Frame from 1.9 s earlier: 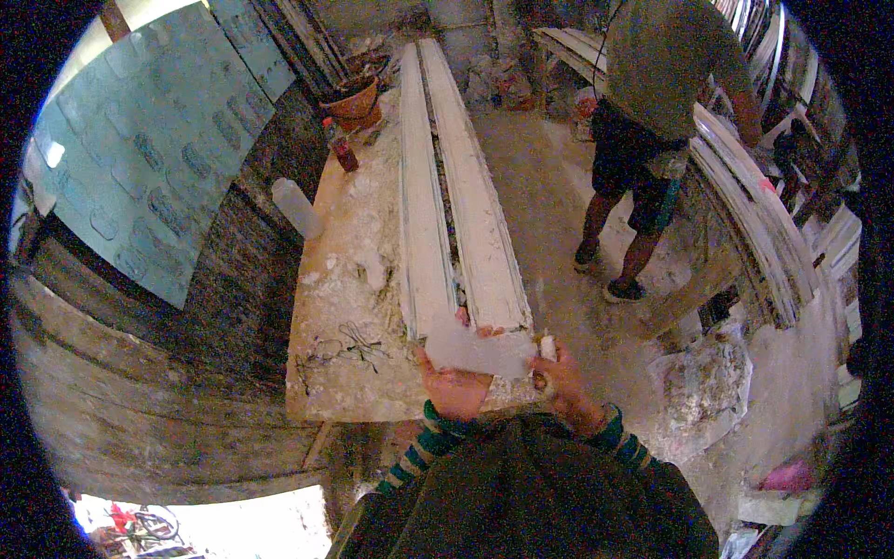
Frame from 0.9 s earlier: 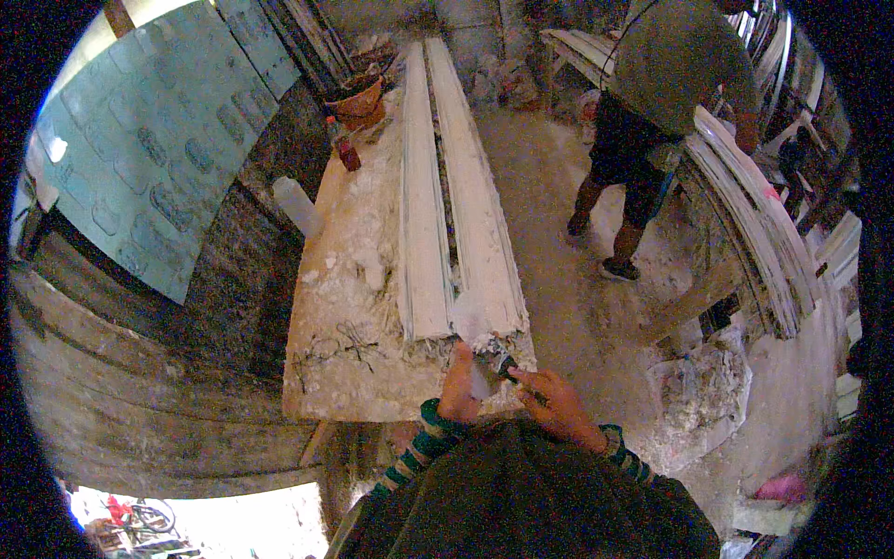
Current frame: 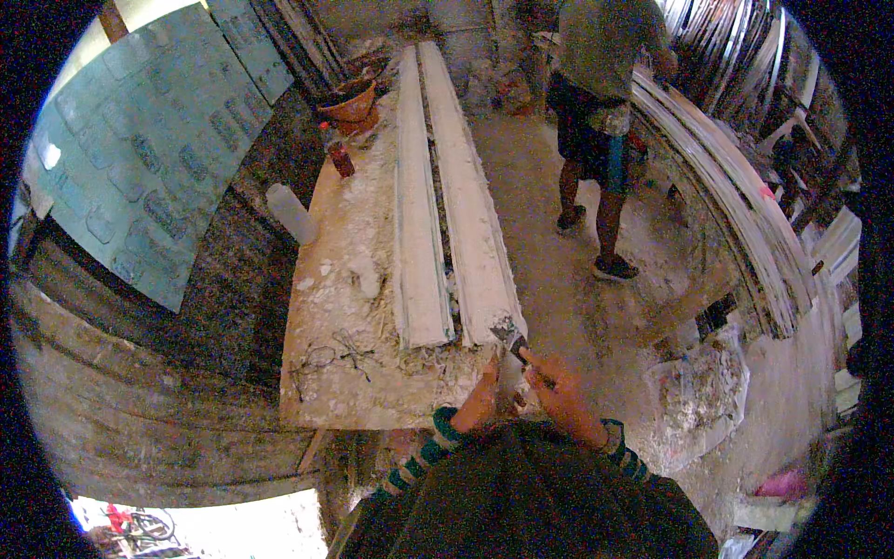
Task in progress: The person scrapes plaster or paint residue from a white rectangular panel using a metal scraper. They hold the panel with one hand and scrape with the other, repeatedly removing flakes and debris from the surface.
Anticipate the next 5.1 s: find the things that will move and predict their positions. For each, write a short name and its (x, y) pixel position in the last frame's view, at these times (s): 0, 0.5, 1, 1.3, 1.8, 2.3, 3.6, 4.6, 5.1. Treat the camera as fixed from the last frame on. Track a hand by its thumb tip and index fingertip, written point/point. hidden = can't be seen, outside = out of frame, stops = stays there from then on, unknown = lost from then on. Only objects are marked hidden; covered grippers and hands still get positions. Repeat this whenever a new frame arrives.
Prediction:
metal scraper: (517, 345) (519, 350) (523, 350) (510, 366) (523, 357) (535, 334) (559, 357) (562, 369) (551, 364)
smooth translucent white panel: (507, 370) (503, 368) (494, 364) (479, 363) (476, 361) (475, 359) (407, 386) (403, 392) (403, 392)
left hand: (484, 358)/(517, 364) (480, 359)/(514, 364) (475, 357)/(505, 362) (468, 356)/(495, 359) (465, 355)/(490, 356) (483, 364)/(494, 358) (399, 387)/(396, 373) (388, 281)/(355, 271) (368, 278)/(344, 272)
right hand: (527, 383)/(523, 358) (529, 381)/(524, 357) (532, 382)/(527, 360) (530, 394)/(523, 372) (538, 385)/(533, 364) (546, 359)/(544, 339) (570, 379)/(571, 359) (568, 404)/(576, 379) (558, 399)/(563, 373)

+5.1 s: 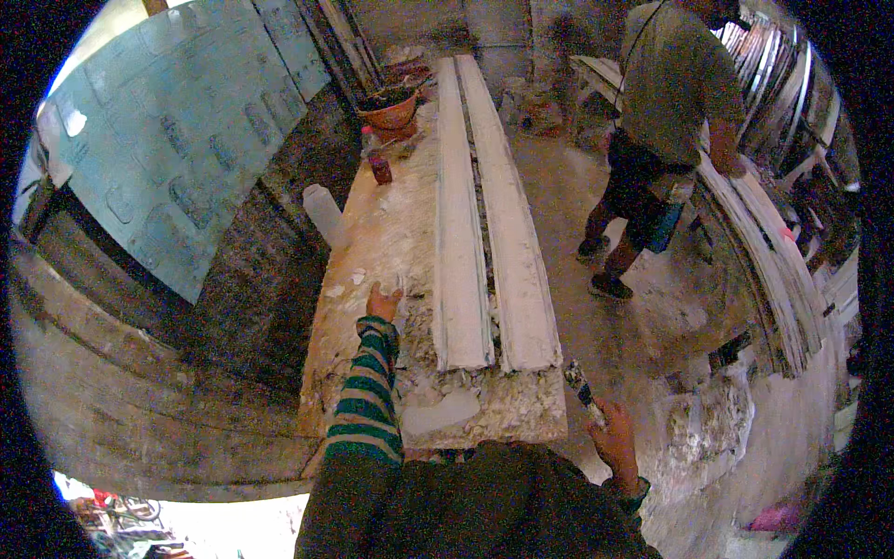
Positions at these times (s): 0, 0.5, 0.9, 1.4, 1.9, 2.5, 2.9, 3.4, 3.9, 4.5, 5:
metal scraper: (585, 394) (565, 354) (526, 346) (519, 364) (535, 375) (548, 400) (552, 395) (618, 378) (585, 401) (586, 388) (593, 396)
plaster-crusted white panel: (388, 284) (447, 360) (520, 378) (477, 397) (482, 388) (536, 399) (546, 399) (586, 391) (588, 379) (587, 375) (581, 372)
flat plaster chunk: hidden hidden (523, 364) (521, 379) (528, 403) (527, 399) stops
left hand: (400, 291)/(375, 282) (464, 365)/(434, 325) (522, 407)/(492, 364) (464, 398)/(476, 373) (448, 386)/(480, 370) (511, 386)/(526, 371) (521, 384)/(528, 371) (561, 380)/(569, 371) (558, 374)/(571, 366) (566, 374)/(573, 364) (552, 360)/(567, 354)
right hand: (589, 428)/(596, 403) (554, 397)/(567, 368) (527, 386)/(535, 364) (525, 399)/(534, 375) (547, 400)/(544, 378) (563, 432)/(556, 408) (565, 425)/(561, 401) (614, 397)/(617, 377) (593, 426)/(597, 414) (602, 406)/(599, 403) (598, 417)/(601, 403)

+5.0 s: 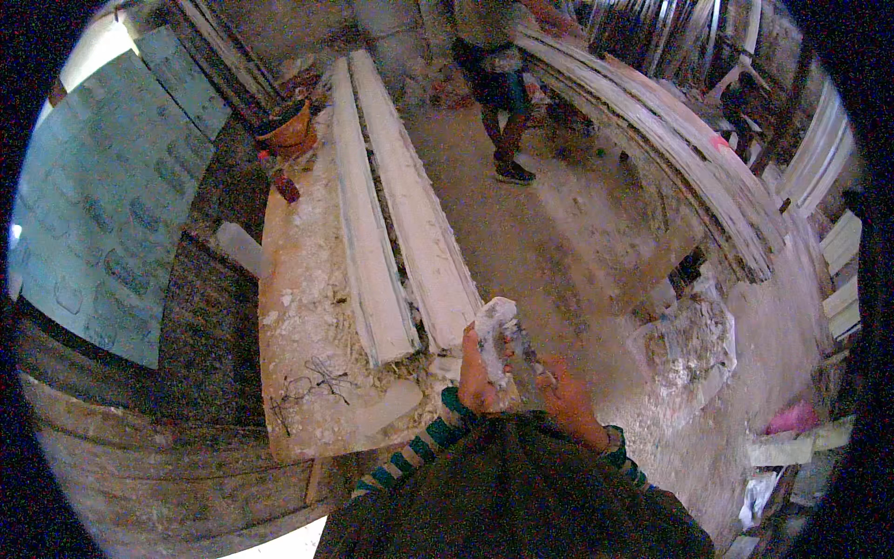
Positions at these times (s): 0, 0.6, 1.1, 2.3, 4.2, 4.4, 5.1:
metal scraper: (529, 355) (518, 360) (559, 359) (550, 336) (517, 419) (519, 423) (508, 415)
plaster-crusted white panel: (493, 337) (494, 342) (495, 342) (494, 349) (506, 401) (508, 394) hidden
left hand: (474, 330)/(492, 319) (482, 342)/(486, 327) (483, 336)/(491, 326) (471, 338)/(495, 333) (520, 416)/(514, 402) (524, 414)/(520, 405) unknown
right hand: (540, 376)/(542, 360) (530, 383)/(532, 369) (551, 365)/(550, 361) (549, 357)/(554, 342) (526, 443)/(527, 423) (526, 450)/(531, 430) (509, 435)/(516, 423)

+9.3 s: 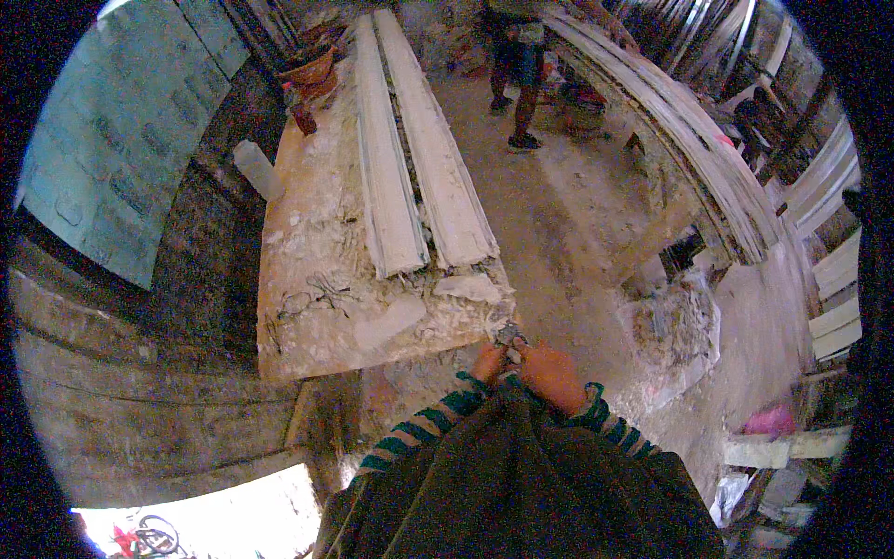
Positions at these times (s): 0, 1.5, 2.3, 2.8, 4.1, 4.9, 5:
metal scraper: (513, 342) (509, 334) (497, 329) (533, 291) (525, 339) (516, 338) (503, 332)
plaster-crusted white panel: (501, 333) (499, 344) (493, 341) (488, 348) (488, 328) (486, 326) (480, 324)
left hand: (510, 341)/(515, 340) (504, 349)/(494, 339) (502, 343)/(501, 341) (488, 355)/(486, 343) (514, 347)/(515, 344) stops
right hand: (519, 363)/(518, 344) (532, 351)/(514, 335) (523, 342)/(507, 328) (535, 320)/(540, 308) (546, 355)/(533, 342) (537, 353)/(524, 340) (525, 346)/(511, 332)

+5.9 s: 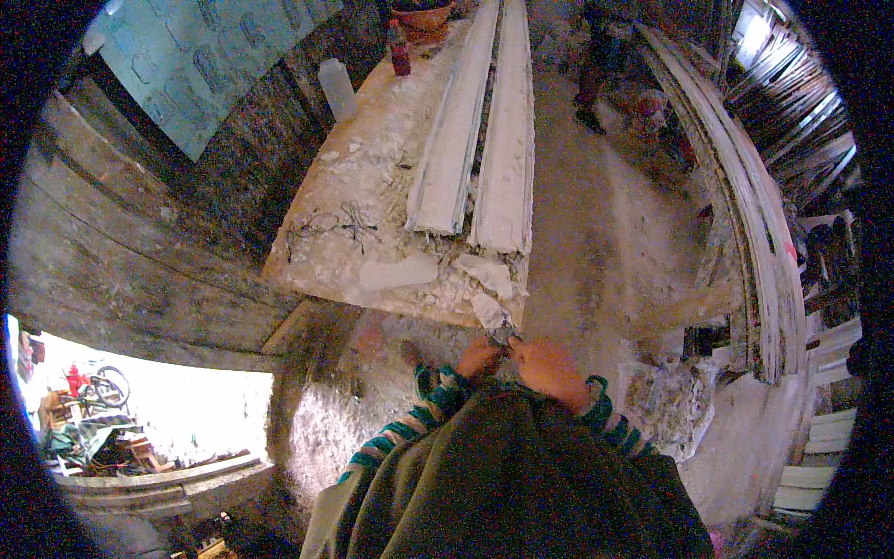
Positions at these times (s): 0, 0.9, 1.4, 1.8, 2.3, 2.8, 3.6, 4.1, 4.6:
metal scraper: (507, 335) (500, 329) (500, 336) (497, 332) (499, 328) (495, 323) (490, 317) (497, 325) (486, 313)
right hand: (513, 354)/(506, 340) (513, 354)/(510, 346) (517, 362)/(508, 348) (513, 357)/(506, 341) (508, 349)/(502, 330) (506, 346)/(502, 332) (503, 341)/(497, 326) (508, 349)/(501, 330) (499, 336)/(493, 319)

